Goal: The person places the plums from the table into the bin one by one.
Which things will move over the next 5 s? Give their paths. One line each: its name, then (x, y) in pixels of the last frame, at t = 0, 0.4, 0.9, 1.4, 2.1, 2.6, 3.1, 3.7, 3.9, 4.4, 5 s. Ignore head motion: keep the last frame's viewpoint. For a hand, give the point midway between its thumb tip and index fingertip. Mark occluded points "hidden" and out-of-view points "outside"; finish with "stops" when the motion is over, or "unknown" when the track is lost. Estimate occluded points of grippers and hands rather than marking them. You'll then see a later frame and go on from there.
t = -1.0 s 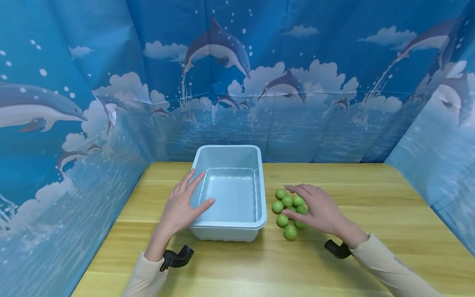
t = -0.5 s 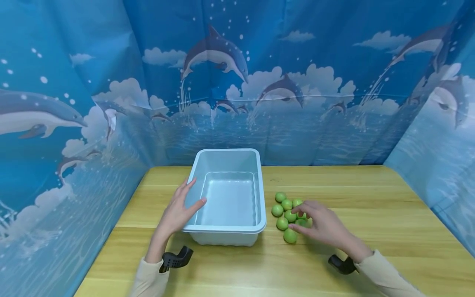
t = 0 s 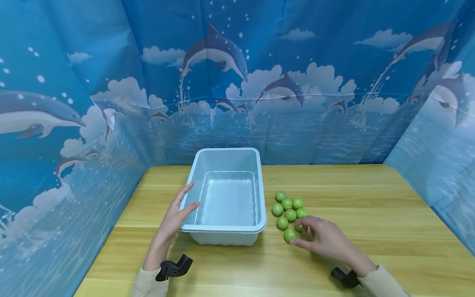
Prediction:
green plum: (289, 235) (289, 235) (289, 235) (289, 234) (289, 236) (289, 237) (290, 236) (286, 227) (284, 224) (283, 214) (279, 204)
right hand: (299, 235) (297, 239) (296, 238) (295, 235) (294, 237) (294, 239) (295, 237) (292, 229) (290, 226) (288, 215) (284, 203)

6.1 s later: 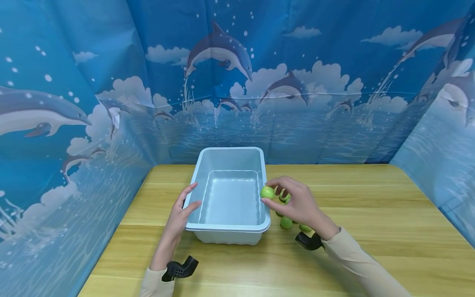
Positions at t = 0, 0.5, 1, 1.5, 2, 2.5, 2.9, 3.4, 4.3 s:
green plum: (267, 193) (256, 192) (248, 195) (245, 196) (241, 220) stops
right hand: (272, 195) (259, 195) (252, 197) (250, 197) (249, 196) (264, 189) (284, 189) (303, 201) (310, 224)

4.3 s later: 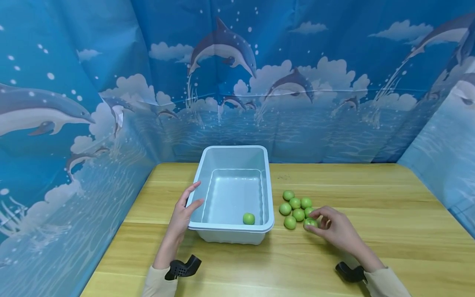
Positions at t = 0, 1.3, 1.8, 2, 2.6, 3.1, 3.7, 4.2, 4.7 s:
green plum: (310, 224) (310, 227) (310, 226) (310, 223) (310, 218) (309, 213) (305, 206) (292, 202) (281, 198)
right hand: (314, 224) (315, 226) (315, 225) (315, 223) (316, 216) (315, 212) (312, 206) (300, 202) (288, 200)

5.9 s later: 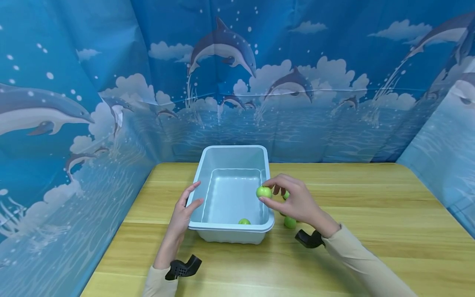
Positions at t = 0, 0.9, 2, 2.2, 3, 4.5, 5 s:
green plum: (264, 193) (256, 221) stops
right hand: (269, 195) (263, 193) (289, 186) (293, 191) (298, 206) (294, 218) (294, 219)

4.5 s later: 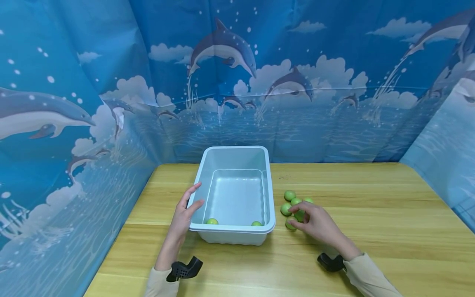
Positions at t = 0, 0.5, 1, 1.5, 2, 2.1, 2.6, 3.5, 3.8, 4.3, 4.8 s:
green plum: (291, 224) (291, 222) (292, 223) (291, 224) (291, 225) (291, 224) (292, 222) (292, 214) (293, 210) (291, 202) (285, 194)
right hand: (296, 218) (295, 220) (296, 222) (296, 224) (295, 225) (295, 225) (296, 222) (298, 214) (299, 210) (298, 202) (292, 194)

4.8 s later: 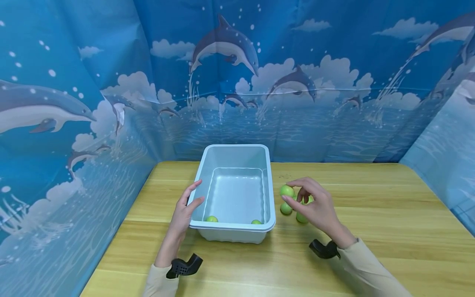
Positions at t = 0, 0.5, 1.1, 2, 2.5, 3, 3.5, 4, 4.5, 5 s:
green plum: (286, 192) (275, 189) (263, 191) (253, 187) stops
right hand: (293, 193) (280, 191) (269, 191) (270, 191) (291, 190) (303, 196) (308, 204) (308, 209) (307, 213) (307, 217)

